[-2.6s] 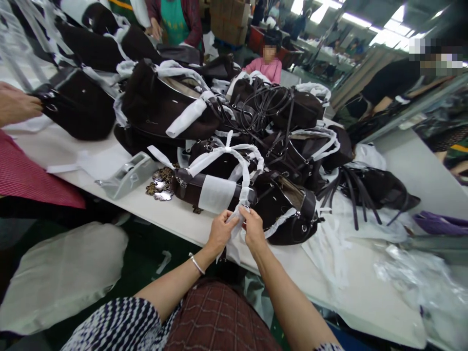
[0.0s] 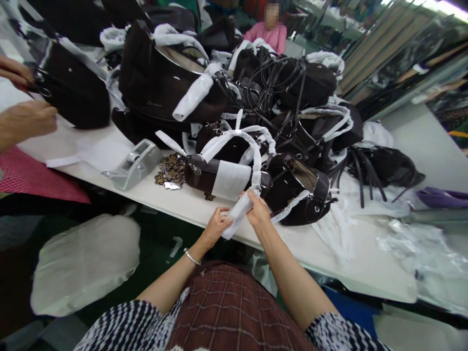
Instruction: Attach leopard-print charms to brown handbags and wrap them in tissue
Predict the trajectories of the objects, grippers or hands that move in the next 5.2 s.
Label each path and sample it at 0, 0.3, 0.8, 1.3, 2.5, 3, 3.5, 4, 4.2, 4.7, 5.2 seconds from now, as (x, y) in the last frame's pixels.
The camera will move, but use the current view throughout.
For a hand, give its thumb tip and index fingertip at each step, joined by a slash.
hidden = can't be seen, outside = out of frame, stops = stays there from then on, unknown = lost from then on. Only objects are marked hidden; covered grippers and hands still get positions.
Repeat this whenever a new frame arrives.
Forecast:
white tissue charm wrap: (238, 214) (243, 214) (245, 217) (242, 221) (249, 218) (251, 218) (249, 214) (245, 224) (246, 222) stops
left hand: (234, 219)/(231, 213) (239, 223)/(237, 222) (243, 225)/(238, 223) (247, 227)/(240, 222) (254, 227)/(246, 221) (251, 231)/(246, 228) (239, 231)/(242, 232) (243, 236)/(241, 229) (245, 235)/(240, 223) (248, 232)/(239, 216) (244, 228)/(234, 214)
right hand: (248, 190)/(250, 191) (247, 206)/(245, 202) (253, 220)/(251, 212) (345, 210)/(342, 210) (321, 229)/(323, 236) (250, 233)/(249, 239) (237, 225)/(245, 232) (253, 234)/(253, 230) (255, 230)/(255, 235) (239, 227)/(241, 219) (244, 219)/(245, 214)

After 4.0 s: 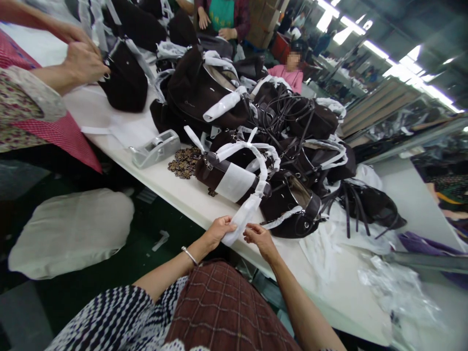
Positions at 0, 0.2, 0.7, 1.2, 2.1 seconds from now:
left hand: (239, 227)/(238, 224) (241, 227)/(237, 219) (244, 226)/(237, 213) (240, 223)/(232, 212) unknown
right hand: (247, 229)/(247, 228) (250, 227)/(248, 233) (238, 219)/(239, 215) (243, 214)/(243, 212) unknown

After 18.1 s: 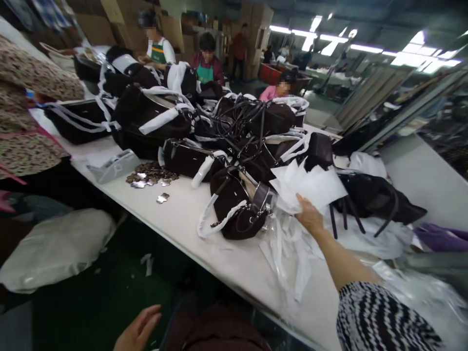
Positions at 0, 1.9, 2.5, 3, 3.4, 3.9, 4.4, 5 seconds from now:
small brown handbag with wrapped handles: (240, 203) (235, 195) (225, 197) (204, 186) (203, 188) (202, 188) (197, 178) (193, 186)
leopard-print charm with braided cord: hidden (230, 219) (230, 219) (230, 219) (217, 208) (214, 203) (228, 197) (228, 203)
left hand: (156, 313)/(161, 308) (228, 135)/(228, 138) (233, 171)/(233, 171) (203, 132)/(202, 131) (196, 175)/(202, 170) (192, 175)/(198, 172) (196, 179)/(203, 172) (187, 191)/(193, 192)
right hand: (297, 212)/(299, 195) (263, 217)/(275, 212) (263, 184)/(268, 182) (237, 163)/(247, 157) (214, 202)/(217, 202) (207, 199)/(207, 203) (219, 185)/(217, 188) (219, 190)/(219, 191)

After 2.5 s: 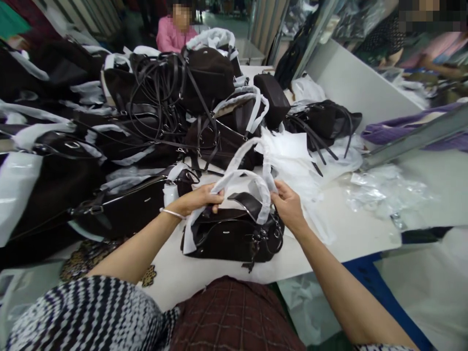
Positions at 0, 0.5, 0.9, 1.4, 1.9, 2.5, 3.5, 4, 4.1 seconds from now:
small brown handbag with wrapped handles: (233, 232) (194, 236) (195, 236) (193, 235) (179, 240) (184, 254) (188, 255) (196, 253) (197, 252)
leopard-print charm with braided cord: (254, 249) (254, 249) (225, 240) (220, 239) (240, 235) (246, 243) (218, 263) (226, 274) (227, 272)
left hand: (225, 201)/(221, 198) (129, 172)/(126, 168) (176, 237)/(177, 224) (167, 234)/(171, 222) (181, 245)/(183, 229) (184, 273)/(192, 264) (227, 260)/(220, 251) (234, 274)/(223, 268) (236, 276)/(225, 269)
right hand: (268, 191)/(268, 182) (217, 182)/(222, 163) (223, 245)/(224, 238) (216, 253)/(216, 252) (230, 246)/(223, 241) (232, 247)/(227, 241) (304, 181)/(298, 176) (295, 161)/(290, 159) (303, 155)/(298, 154)

